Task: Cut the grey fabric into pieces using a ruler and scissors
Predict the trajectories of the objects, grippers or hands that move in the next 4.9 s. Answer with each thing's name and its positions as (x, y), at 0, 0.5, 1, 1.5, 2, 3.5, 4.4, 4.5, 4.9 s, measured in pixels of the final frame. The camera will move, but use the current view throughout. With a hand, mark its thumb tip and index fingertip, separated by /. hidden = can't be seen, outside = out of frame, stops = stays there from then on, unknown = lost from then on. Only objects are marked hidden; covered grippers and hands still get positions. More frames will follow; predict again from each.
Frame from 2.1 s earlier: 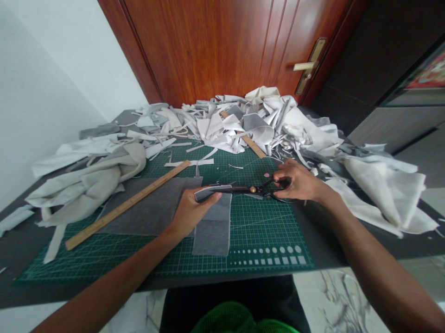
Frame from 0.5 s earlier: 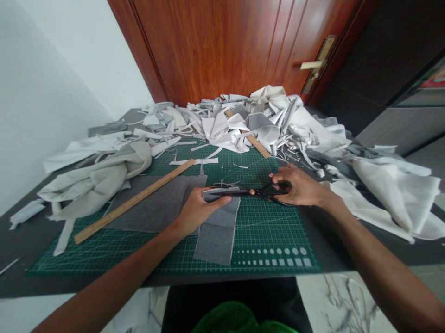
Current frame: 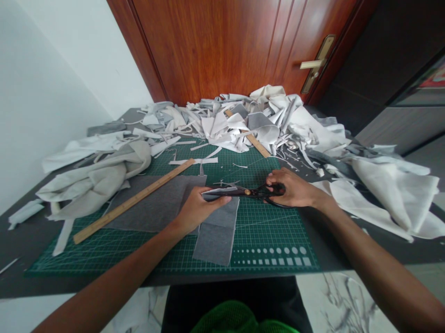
black tailor scissors: (248, 192) (249, 191) (249, 191) (249, 191) (250, 191) (247, 194) (263, 159) (262, 157) (258, 158)
small grey fabric piece: (217, 229) (217, 227) (217, 226) (217, 227) (217, 226) (216, 233) (218, 223) (219, 218) (226, 209)
left hand: (230, 200)/(225, 199) (226, 197)/(228, 193) (224, 196)/(221, 203) (224, 196)/(221, 204) (223, 195)/(217, 207) (226, 200)/(227, 205) (223, 190)/(230, 190) (219, 185)/(228, 186) (212, 175)/(222, 171)
right hand: (265, 200)/(274, 194) (268, 198)/(277, 193) (268, 196)/(278, 194) (269, 196)/(280, 193) (270, 195)/(282, 193) (266, 198)/(277, 196) (270, 175)/(283, 183) (269, 175)/(281, 182) (264, 178)/(278, 186)

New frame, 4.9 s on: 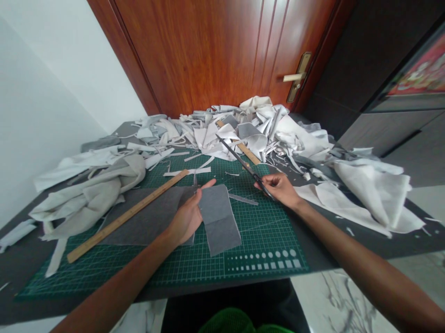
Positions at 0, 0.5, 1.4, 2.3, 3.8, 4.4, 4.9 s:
black tailor scissors: (248, 167) (243, 171) (242, 179) (253, 182) (254, 193) stops
small grey fabric piece: (219, 218) (220, 221) (216, 211) (213, 205) (217, 211) stops
left hand: (204, 186)/(214, 181) (218, 199)/(222, 194) (215, 187)/(222, 183) (211, 184)/(220, 186) (218, 189)/(225, 191) (219, 195)/(227, 192) (219, 194)/(226, 191)
right hand: (254, 186)/(267, 193) (253, 185)/(269, 192) (256, 186)/(266, 189) (258, 192)/(265, 184) (271, 195)/(270, 187) stops

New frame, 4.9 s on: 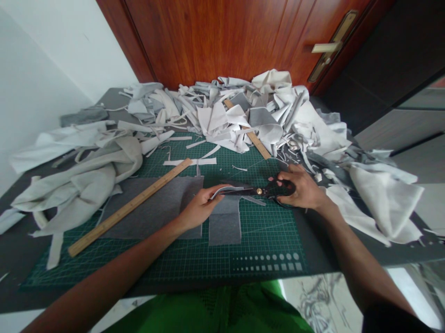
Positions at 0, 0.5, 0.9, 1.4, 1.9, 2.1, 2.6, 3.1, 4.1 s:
left hand: (227, 194)/(234, 189) (226, 193)/(234, 190) (226, 194)/(234, 191) (226, 194)/(234, 194) (226, 193)/(230, 198) (226, 194)/(233, 194) (227, 194)/(234, 190) (227, 194)/(234, 191) (228, 197)/(228, 202)
right hand: (278, 195)/(278, 187) (278, 195)/(283, 189) (277, 194)/(284, 188) (276, 195)/(285, 189) (276, 195)/(288, 190) (276, 195)/(288, 190) (277, 196)/(289, 191) (277, 195)/(290, 192) (277, 196)/(283, 194)

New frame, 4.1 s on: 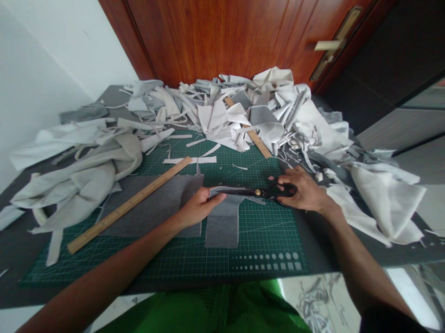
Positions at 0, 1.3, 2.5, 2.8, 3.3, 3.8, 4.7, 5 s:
small grey fabric piece: (223, 217) (220, 219) (220, 219) (220, 215) (216, 210) (217, 214) stops
left hand: (227, 196)/(228, 201) (224, 195)/(235, 190) (223, 195)/(234, 193) (223, 191)/(230, 191) (220, 185)/(227, 185) (223, 189)/(225, 200) (223, 190)/(232, 187) (223, 190)/(232, 186)
right hand: (277, 195)/(283, 193) (274, 200)/(281, 197) (274, 199)/(287, 198) (274, 198)/(286, 197) (274, 194)/(285, 197) (270, 198)/(278, 196) stops

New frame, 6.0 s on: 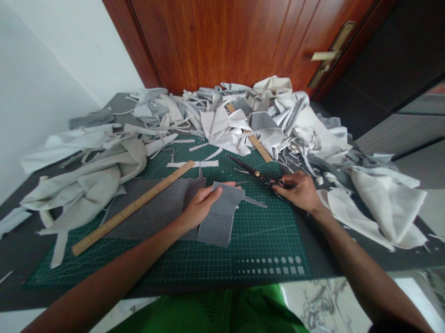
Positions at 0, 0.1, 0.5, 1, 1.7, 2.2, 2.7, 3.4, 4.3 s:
black tailor scissors: (257, 174) (258, 172) (258, 171) (256, 176) (269, 164) (275, 166) (257, 165) (230, 184) (230, 186)
small grey fabric piece: (219, 214) (219, 213) (219, 211) (219, 211) (219, 218) (223, 211) (213, 207) (217, 207) (217, 208)
left hand: (224, 188)/(234, 186) (224, 187)/(234, 185) (222, 186)/(232, 184) (222, 185)/(231, 183) (227, 191)/(230, 195) (218, 181)/(221, 187) (215, 177)/(213, 176) (210, 178)/(209, 177) (210, 178)/(208, 178)
right hand: (272, 185)/(285, 192) (273, 183)/(288, 192) (272, 183)/(288, 192) (271, 186)/(280, 192) (272, 184)/(276, 202) (257, 200)/(270, 203) (248, 194)/(249, 190) (244, 200)/(245, 193) (245, 201)/(247, 193)

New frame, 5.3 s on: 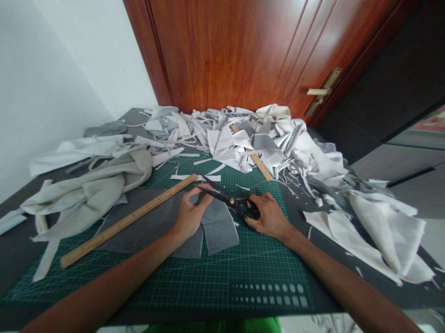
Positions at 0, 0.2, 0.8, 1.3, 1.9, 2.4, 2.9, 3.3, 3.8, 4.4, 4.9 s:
black tailor scissors: (232, 201) (232, 201) (233, 200) (237, 192) (260, 182) (235, 203) (234, 202) stops
right hand: (246, 216)/(250, 211) (247, 215)/(250, 211) (247, 213)/(251, 212) (248, 208)/(256, 212) (254, 207)/(255, 204) (250, 218)/(249, 209) (249, 218)/(249, 209) (249, 217)/(251, 210) (249, 216)/(252, 210) (249, 214)/(252, 211) (248, 211)/(256, 214)

